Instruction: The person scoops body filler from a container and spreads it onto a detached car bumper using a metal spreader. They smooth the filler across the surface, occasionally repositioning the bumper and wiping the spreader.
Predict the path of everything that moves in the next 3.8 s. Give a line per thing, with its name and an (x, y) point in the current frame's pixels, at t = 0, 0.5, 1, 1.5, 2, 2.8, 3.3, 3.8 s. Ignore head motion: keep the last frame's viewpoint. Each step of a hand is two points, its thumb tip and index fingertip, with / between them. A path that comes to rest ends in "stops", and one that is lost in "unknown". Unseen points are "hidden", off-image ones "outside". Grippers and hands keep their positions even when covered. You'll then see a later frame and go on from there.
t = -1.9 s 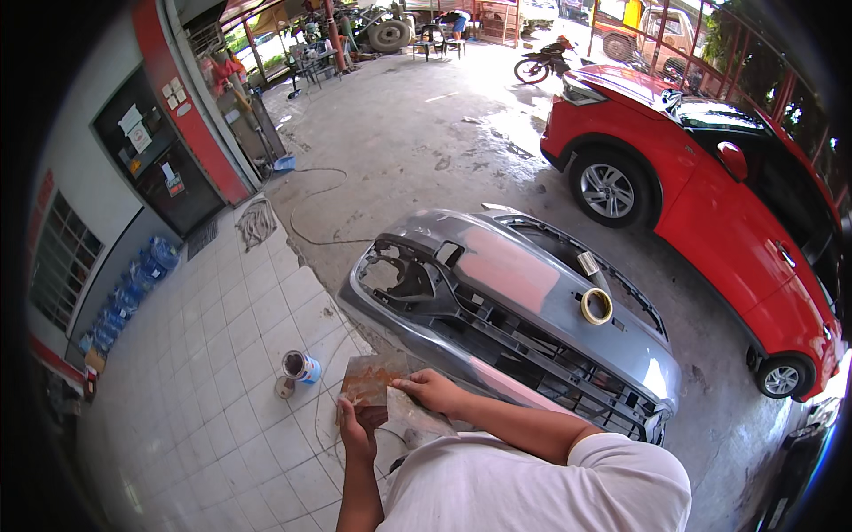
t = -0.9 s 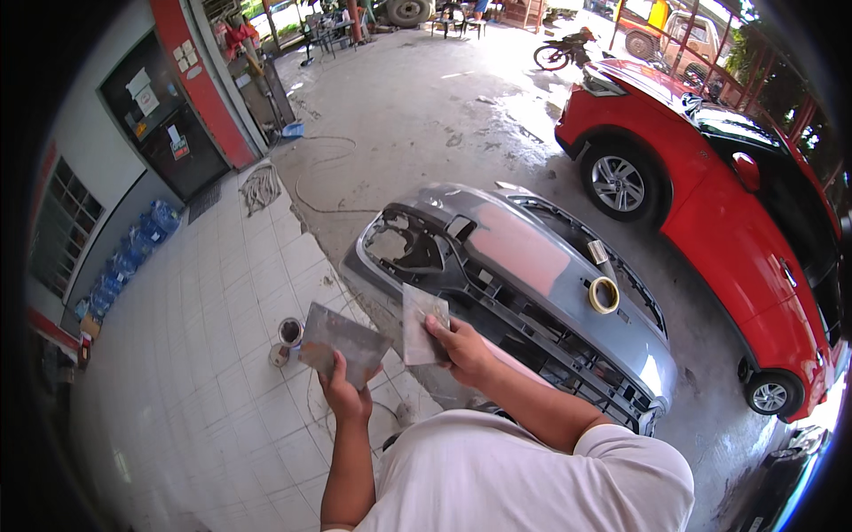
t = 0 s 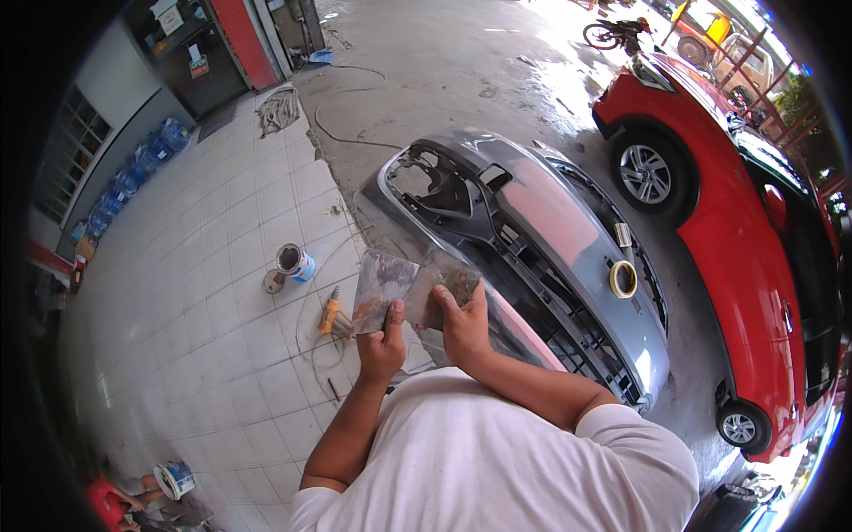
metal spreader with orange stain: (383, 293) (305, 283) (269, 273) (262, 231) (255, 113) (354, 108) (321, 166) (276, 163)
metal spreader with crusted residue: (443, 290) (349, 294) (320, 282) (330, 222) (275, 137) (322, 110) (278, 124) (240, 148)
left hand: (396, 302)/(399, 308) (327, 311)/(325, 294) (265, 276)/(267, 271) (249, 230)/(260, 234) (255, 113)/(264, 130) (355, 100)/(348, 108) (321, 160)/(310, 169) (283, 157)/(273, 169)
right hand: (438, 285)/(451, 271) (352, 303)/(361, 272) (326, 298)/(315, 275) (341, 241)/(327, 227) (274, 142)/(272, 132) (330, 108)/(323, 121) (273, 116)/(279, 127) (237, 146)/(240, 150)

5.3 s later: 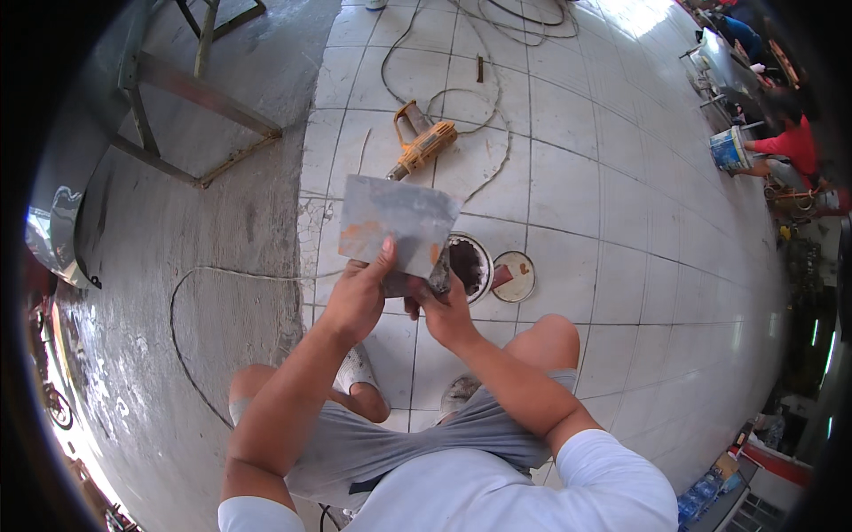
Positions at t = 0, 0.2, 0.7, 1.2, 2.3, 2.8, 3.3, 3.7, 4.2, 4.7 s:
metal spreader with orange stain: (395, 225) (388, 218) (383, 221) (405, 237) (488, 231) (418, 220) (343, 206) (340, 262) (353, 254) (347, 235)
metal spreader with crusted residue: (429, 277) (418, 272) (393, 283) (389, 204) (387, 255) (382, 237) (414, 252) (441, 267) (391, 258) (495, 249)
left hand: (383, 237)/(400, 253) (382, 234)/(399, 262) (379, 245)/(385, 256) (394, 255)/(390, 253) (324, 228)/(403, 219) (366, 240)/(384, 235) (328, 243)/(319, 230) (308, 245)/(301, 247) (366, 284)/(376, 252) (333, 237)/(347, 239)
right hand: (410, 280)/(408, 275) (395, 272)/(405, 255) (398, 272)/(374, 278) (437, 254)/(429, 243) (503, 252)/(522, 218) (413, 290)/(407, 253) (449, 260)/(442, 250) (459, 264)/(454, 248) (409, 255)/(400, 242) (508, 243)/(509, 224)

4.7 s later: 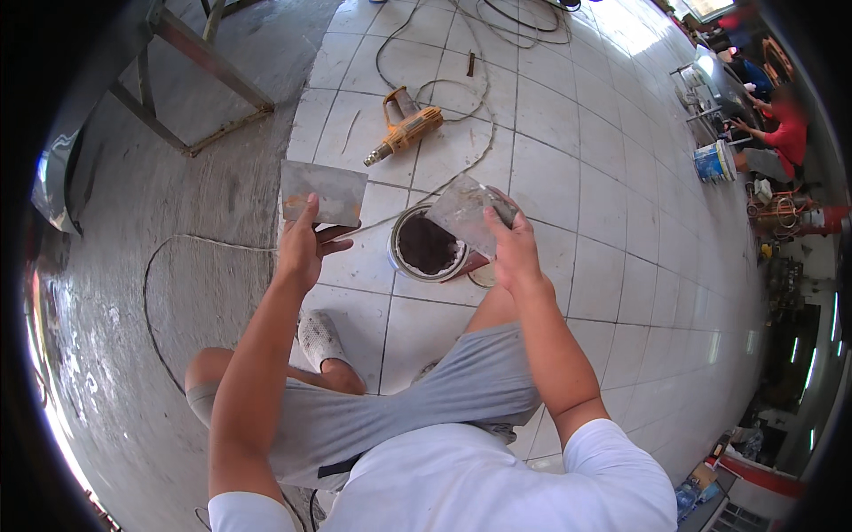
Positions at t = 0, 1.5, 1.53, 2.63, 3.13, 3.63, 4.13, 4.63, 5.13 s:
metal spreader with orange stain: (324, 194) (356, 231) (350, 225) (388, 188) (388, 196) (393, 187) (399, 186) (425, 203) (372, 203)
metal spreader with crusted residue: (470, 215) (408, 254) (409, 253) (460, 256) (450, 231) (486, 242) (449, 265) (468, 169) (410, 153)
left hand: (310, 193)/(324, 201) (356, 235)/(360, 236) (353, 228)/(354, 229) (359, 181)/(374, 171) (366, 190)/(375, 179) (365, 187)/(367, 169) (369, 185)/(383, 170) (386, 195)/(412, 189) (330, 199)/(352, 189)
right hand: (483, 209)/(485, 192) (403, 249)/(402, 243) (407, 249)/(404, 243) (470, 283)/(463, 266) (458, 264)/(440, 218) (481, 267)/(499, 237) (458, 274)/(460, 260) (499, 213)/(482, 204) (453, 257)/(477, 266)

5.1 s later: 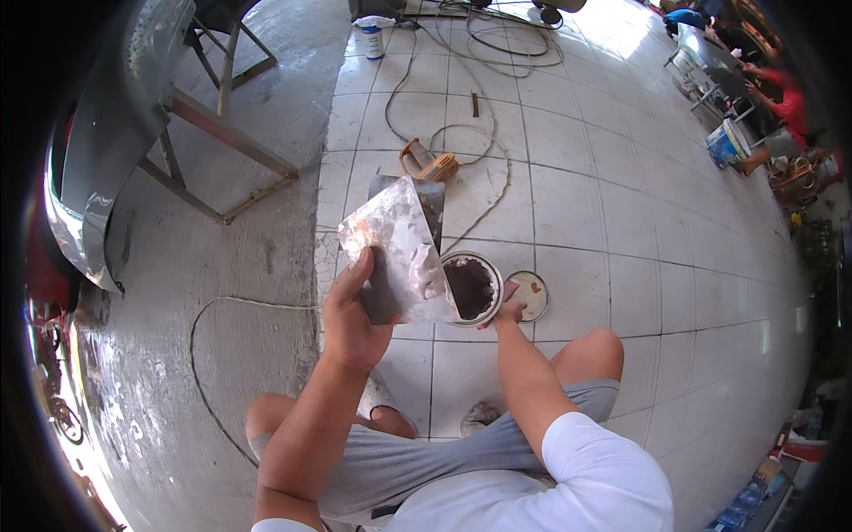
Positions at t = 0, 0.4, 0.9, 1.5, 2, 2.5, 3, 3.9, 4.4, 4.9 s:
metal spreader with orange stain: (398, 253) (421, 256) (417, 242) (418, 243) (429, 247) (411, 235) hidden hidden hidden hidden
metal spreader with crusted residue: (426, 202) (444, 202) (396, 175) (401, 170) (409, 182) (390, 174) hidden hidden hidden hidden
red hardener tube: (506, 294) (548, 227) (488, 227) (467, 220) (497, 221) (511, 313) stops
left hand: (359, 253)/(379, 242) (394, 242)/(411, 244) (393, 225)/(412, 228) (400, 227)/(416, 234) (411, 231)/(420, 245) (383, 216)/(400, 224) unknown
right hand: (493, 295)/(517, 301) (542, 210)/(537, 213) (481, 215)/(470, 206) (468, 226)/(485, 237) (489, 223)/(498, 232) (519, 248)/(519, 242) unknown

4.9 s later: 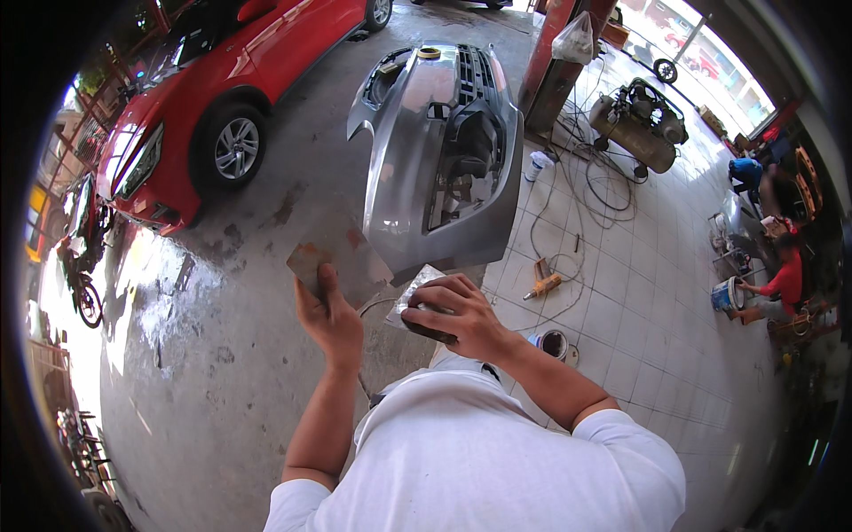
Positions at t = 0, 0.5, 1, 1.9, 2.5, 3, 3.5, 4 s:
metal spreader with orange stain: (339, 262) (355, 195) (369, 159) (362, 213) (334, 158) (344, 172) (340, 161) (348, 167)
metal spreader with crusted residue: (421, 301) (442, 219) (398, 205) (418, 207) (376, 233) (382, 223) (387, 189) (387, 190)
left hand: (332, 269)/(331, 257) (340, 197)/(342, 187) (347, 158)/(352, 150) (344, 201)/(351, 196) (322, 166)/(324, 157) (327, 179)/(331, 173) (329, 166)/(331, 158) (326, 160)/(333, 153)
right hand: (430, 330)/(407, 317) (451, 246)/(424, 219) (390, 231)/(372, 199) (424, 240)/(402, 202) (373, 259)/(354, 231) (385, 249)/(359, 229) (378, 224)/(358, 198) (380, 227)/(363, 183)

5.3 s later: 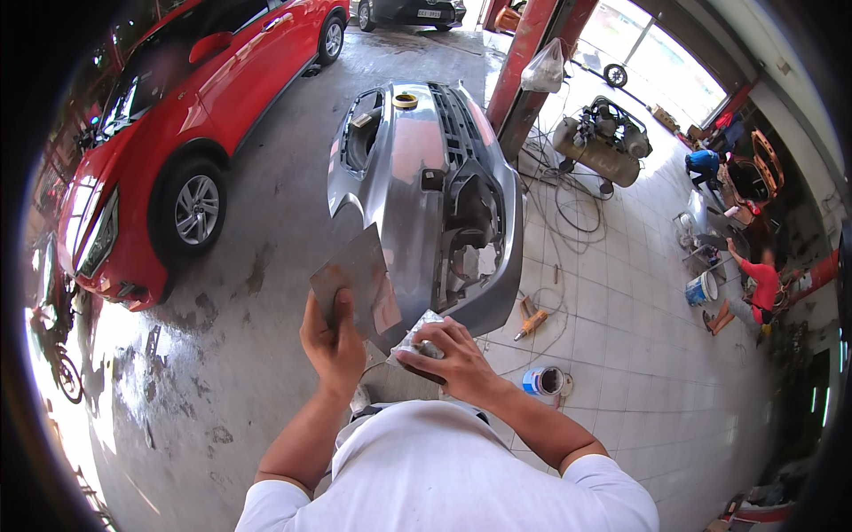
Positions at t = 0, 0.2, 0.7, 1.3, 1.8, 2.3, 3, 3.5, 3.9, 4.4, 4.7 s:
metal spreader with orange stain: (357, 286) (390, 294) (347, 286) (379, 302) (380, 314) (379, 285) (297, 327) (287, 365) (312, 358) (281, 340) (299, 341)
metal spreader with crusted residue: (419, 346) (423, 323) (409, 334) (415, 331) (441, 292) (419, 323) (377, 342) (363, 353) (350, 326) (359, 366) (373, 302)
left hand: (353, 298)/(353, 284) (368, 301)/(368, 287) (330, 296)/(324, 275) (371, 316)/(371, 306) (358, 304)/(361, 293) (364, 309)/(360, 293) (271, 337)/(270, 322) (271, 377)/(267, 359) (312, 366)/(295, 350) (267, 349)/(265, 338) (295, 350)/(286, 337)
right hand: (427, 366)/(400, 352) (422, 353)/(399, 333) (409, 365)/(389, 351) (424, 351)/(395, 336) (447, 323)/(422, 296) (429, 340)/(396, 320) (370, 346)/(348, 329) (366, 370)/(344, 337) (369, 330)/(329, 329) (361, 371)/(329, 370) (396, 325)/(351, 320)

